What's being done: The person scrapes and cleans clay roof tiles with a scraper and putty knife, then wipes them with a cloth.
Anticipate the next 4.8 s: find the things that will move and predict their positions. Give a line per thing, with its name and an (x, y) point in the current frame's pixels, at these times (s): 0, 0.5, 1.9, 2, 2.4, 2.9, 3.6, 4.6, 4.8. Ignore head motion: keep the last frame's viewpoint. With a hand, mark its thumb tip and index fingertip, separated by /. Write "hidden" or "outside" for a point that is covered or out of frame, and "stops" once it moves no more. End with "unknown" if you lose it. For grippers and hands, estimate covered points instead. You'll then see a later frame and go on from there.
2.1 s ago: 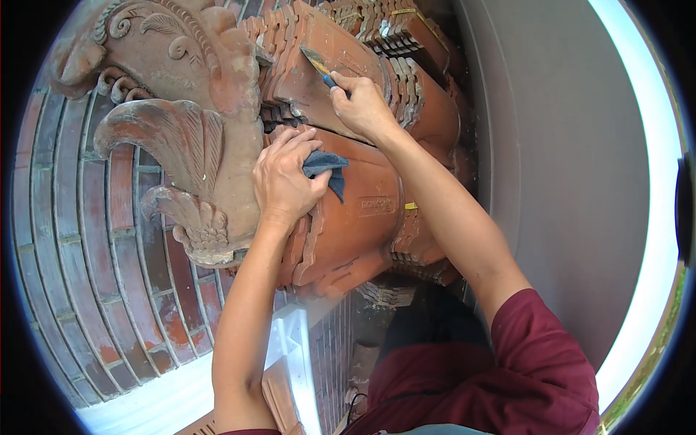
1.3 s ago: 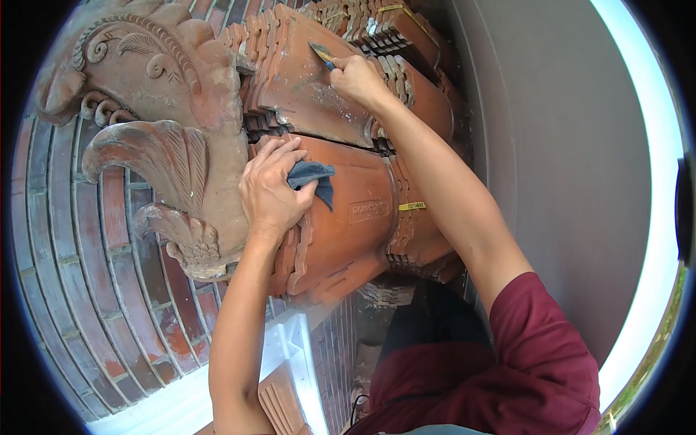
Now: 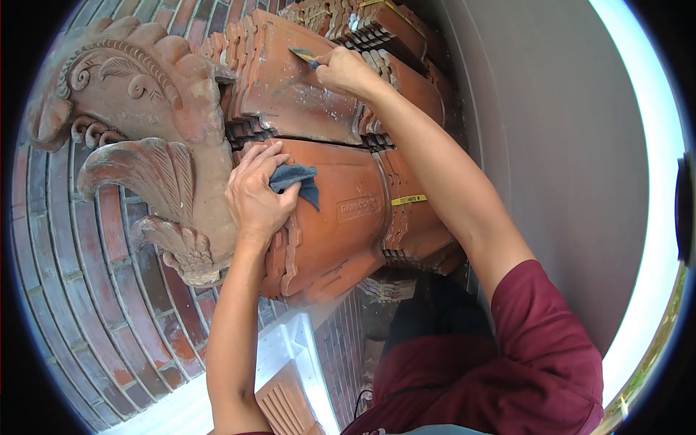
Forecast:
blue-handled metal scraper: (311, 61) (309, 54) (274, 80) (263, 77) (284, 56) (251, 41) (231, 29) (240, 45) (236, 46)
right hand: (322, 71)/(322, 70) (319, 66)/(318, 68) (296, 108)/(292, 78) (282, 103)/(278, 75) (292, 81)/(292, 54) (257, 47)/(267, 38) (241, 42)/(252, 30) (240, 50)/(248, 35) (235, 47)/(241, 29)

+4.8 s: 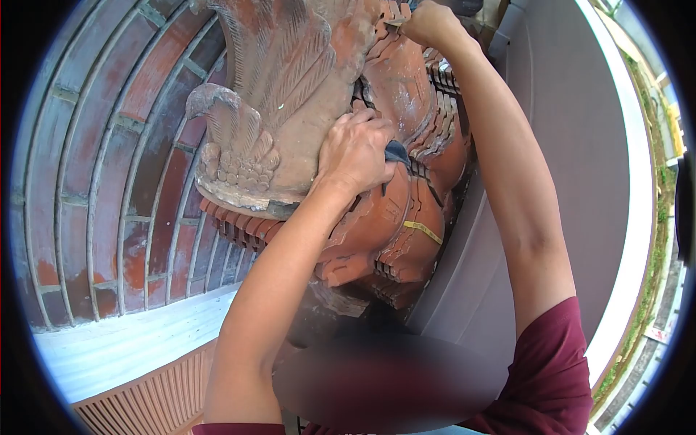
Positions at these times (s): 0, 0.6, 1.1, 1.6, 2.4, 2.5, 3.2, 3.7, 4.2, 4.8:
blue-handled metal scraper: (402, 23) (405, 26) (426, 19) (411, 15) (409, 13) (411, 17) (412, 37) (407, 29) (449, 144) (452, 270)
left hand: (387, 157)/(389, 138) (387, 158)/(388, 139) (385, 158)/(387, 140) (386, 158)/(388, 139) (386, 159)/(387, 140) (386, 158)/(387, 139) (385, 154)/(386, 137) (389, 149)/(386, 138) (390, 149)/(392, 127) (396, 145)/(391, 136)
right hand: (407, 25)/(412, 15) (411, 33)/(416, 22) (427, 27)/(433, 26) (418, 23)/(418, 16) (419, 21)/(418, 14) (418, 21)/(419, 14) (418, 49)/(419, 46) (416, 39)/(420, 38) (430, 150)/(424, 166) (428, 281)/(433, 282)

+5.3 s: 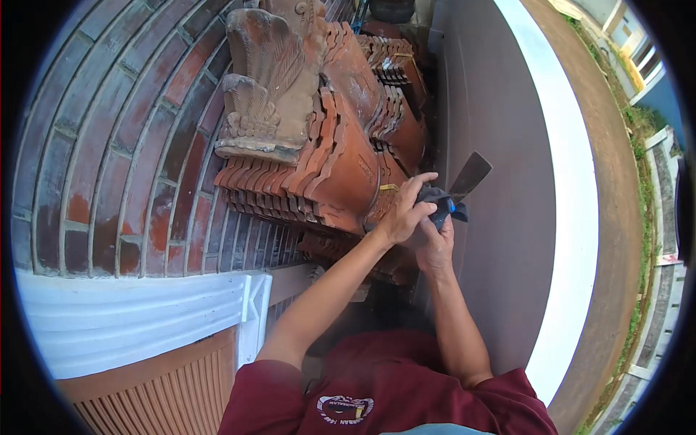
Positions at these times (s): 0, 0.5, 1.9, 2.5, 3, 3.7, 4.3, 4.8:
blue-handled metal scraper: (452, 200) (404, 235) (346, 131) stops
dark blue-grey cloth: (437, 203) (413, 240) (421, 87) (342, 23) (338, 29) (331, 27) (332, 33) (359, 76)
left hand: (428, 203)/(427, 172) (404, 246)/(396, 244) (332, 150)/(335, 130) stops
right hand: (421, 215)/(426, 198) (390, 254)/(392, 248) (420, 89)/(424, 80) (348, 31)/(339, 30) (348, 36)/(343, 36) (337, 42)/(334, 39) (341, 48)/(338, 44) (359, 68)/(365, 64)

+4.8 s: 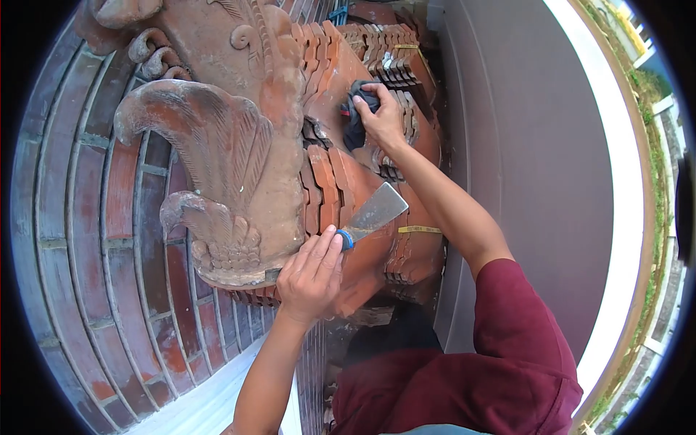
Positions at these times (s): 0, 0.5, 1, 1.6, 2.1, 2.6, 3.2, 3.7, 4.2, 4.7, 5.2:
dark blue-grey cloth: (359, 107) (344, 79) (346, 68) (358, 82) (352, 103) (344, 93) (356, 114) (345, 106) (335, 118) (329, 116) (341, 103)
right hand: (357, 96)/(365, 87) (335, 70)/(346, 74) (337, 72)/(345, 75) (349, 74)/(354, 76) (342, 102)/(351, 105) (335, 110)/(345, 108) (339, 123)/(351, 121) (333, 110)/(343, 110) (321, 129)/(331, 124) (321, 122)/(329, 114) (334, 102)/(340, 102)

